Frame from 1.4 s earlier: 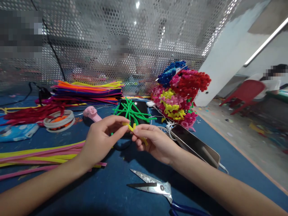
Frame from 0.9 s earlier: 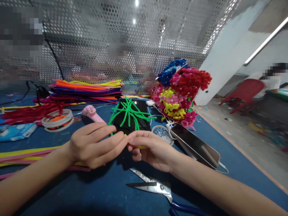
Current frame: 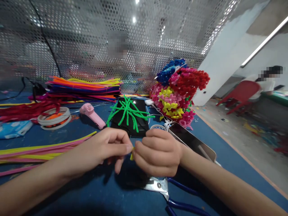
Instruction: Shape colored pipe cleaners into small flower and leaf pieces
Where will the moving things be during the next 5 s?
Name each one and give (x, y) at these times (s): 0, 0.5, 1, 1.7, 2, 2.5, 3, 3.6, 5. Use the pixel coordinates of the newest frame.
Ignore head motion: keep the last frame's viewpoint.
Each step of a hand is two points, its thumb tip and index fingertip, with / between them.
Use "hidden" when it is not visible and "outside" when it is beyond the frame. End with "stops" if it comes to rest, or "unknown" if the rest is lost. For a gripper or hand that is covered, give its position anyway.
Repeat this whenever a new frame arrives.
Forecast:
yellow pipe cleaner flower piece: (132, 156) (133, 154) (127, 137) (125, 135) (130, 152) (131, 158) (130, 156) (130, 157) (129, 147)
left hand: (134, 146)/(129, 157) (115, 152)/(126, 158) (115, 145)/(129, 147) (128, 130)/(127, 133) (133, 143)/(129, 140) (134, 151)/(127, 149) (133, 149)/(128, 149) (133, 150)/(130, 150) (129, 139)/(126, 142)
right hand: (137, 158)/(131, 159) (131, 130)/(129, 157) (126, 140)/(126, 144) (129, 143)/(126, 141) (131, 139)/(133, 141) (128, 147)/(130, 149) (130, 146)/(131, 148) (128, 148)/(132, 148) (130, 141)/(133, 143)

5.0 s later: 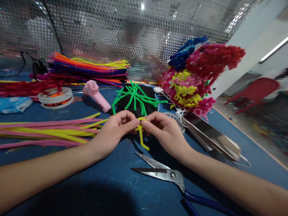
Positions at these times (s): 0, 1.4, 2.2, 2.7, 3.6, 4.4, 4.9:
yellow pipe cleaner flower piece: (140, 129) (136, 128) (135, 123) (136, 122) (140, 125) (140, 128) (140, 132)
left hand: (141, 120)/(136, 124) (137, 125)/(127, 117) (136, 121)/(126, 114) (136, 119)/(127, 111) (139, 126)/(127, 119) (141, 127)/(131, 119) (141, 130)/(133, 120)
right hand: (141, 122)/(144, 126) (145, 126)/(143, 123) (141, 131)/(133, 128) (138, 137)/(133, 138) (142, 122)/(142, 127) (145, 122)/(137, 120) (148, 129)/(141, 130)

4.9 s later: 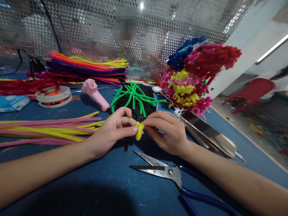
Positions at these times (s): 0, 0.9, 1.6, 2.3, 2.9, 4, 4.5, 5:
yellow pipe cleaner flower piece: (139, 130) (141, 126) (140, 126) (139, 128) (139, 124) (140, 129) (143, 124) (143, 134)
left hand: (140, 128)/(132, 118) (141, 130)/(135, 120) (142, 129)/(138, 123) (142, 132)/(144, 127) (139, 122)/(140, 119) (142, 128)/(135, 122) (134, 136)/(147, 132) (141, 131)/(142, 138)
right hand: (147, 127)/(140, 128) (146, 124)/(141, 111) (146, 125)/(141, 123) (142, 129)/(145, 128) (140, 125)/(139, 131) (143, 130)/(145, 138) (149, 124)/(152, 130) (149, 131)/(152, 141)

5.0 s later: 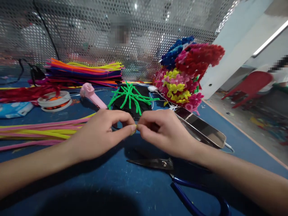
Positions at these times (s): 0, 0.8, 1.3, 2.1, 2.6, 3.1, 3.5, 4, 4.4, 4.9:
yellow pipe cleaner flower piece: (135, 129) (129, 129) (126, 130) (130, 141) (137, 158) (156, 98) hidden hidden hidden hidden
blue-handled scissors: (171, 168) (175, 166) (178, 150) (155, 161) (163, 174) (159, 173) (151, 168) (150, 168) (153, 170) (157, 175)
small yellow pipe cleaner offcuts: hidden hidden hidden hidden (146, 115) (146, 115) (146, 115) (152, 126) (157, 134) (164, 147)
left hand: (134, 127)/(135, 133) (131, 132)/(126, 127) (129, 134)/(118, 128) (133, 146)/(116, 138) (141, 159)/(119, 149) (157, 101)/(159, 101) (169, 95)/(165, 96) (146, 122)/(156, 118) (148, 125)/(152, 125) (215, 149)/(216, 137)
right hand: (141, 127)/(143, 135) (208, 193)/(191, 177) (174, 166)/(178, 167) (140, 171)/(162, 190) (162, 168)/outside (179, 205)/(177, 186) (154, 206)/(153, 187) (154, 208)/(154, 188) (166, 198)/(164, 195) (202, 130)/(193, 152)

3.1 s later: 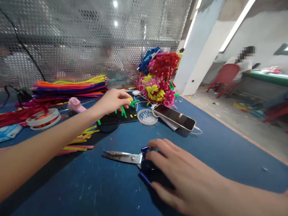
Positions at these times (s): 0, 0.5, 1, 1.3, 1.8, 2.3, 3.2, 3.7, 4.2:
blue-handled scissors: (140, 160) (138, 158) (138, 159) (138, 157) (140, 166) stops
small yellow pipe cleaner offcuts: (133, 116) (133, 116) (140, 125) (145, 131) (152, 141) hidden hidden hidden hidden
left hand: (131, 102)/(133, 102) (146, 95)/(144, 97) (129, 121)/(139, 117) (130, 123)/(135, 123) (163, 127)/(169, 119) (122, 175)/(129, 160) (115, 186)/(123, 167) (115, 186)/(124, 166) (114, 188)/(123, 169)
right hand: (153, 177)/(153, 164) (136, 185)/(137, 172) (137, 187)/(138, 172) (142, 173)/(142, 173) (165, 117)/(157, 134) (161, 105)/(159, 105) unknown

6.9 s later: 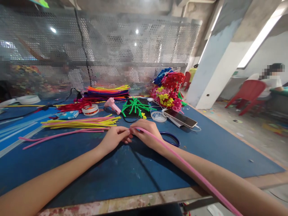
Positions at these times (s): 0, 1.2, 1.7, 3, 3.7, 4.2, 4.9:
pink pipe cleaner: (182, 161) (132, 190) (165, 165) (177, 141) (179, 131) (193, 145) (182, 145)
left hand: (133, 131)/(133, 135) (116, 127)/(132, 130) (116, 117)/(129, 119) (130, 128)/(131, 126) (128, 129)/(131, 124) (133, 136)/(137, 126) (132, 133)/(133, 132)
right hand: (133, 128)/(130, 129) (118, 158)/(123, 164) (117, 142)/(120, 147) (129, 129)/(132, 129) (134, 123)/(133, 124) (136, 125)/(135, 127) (134, 130)/(133, 132)

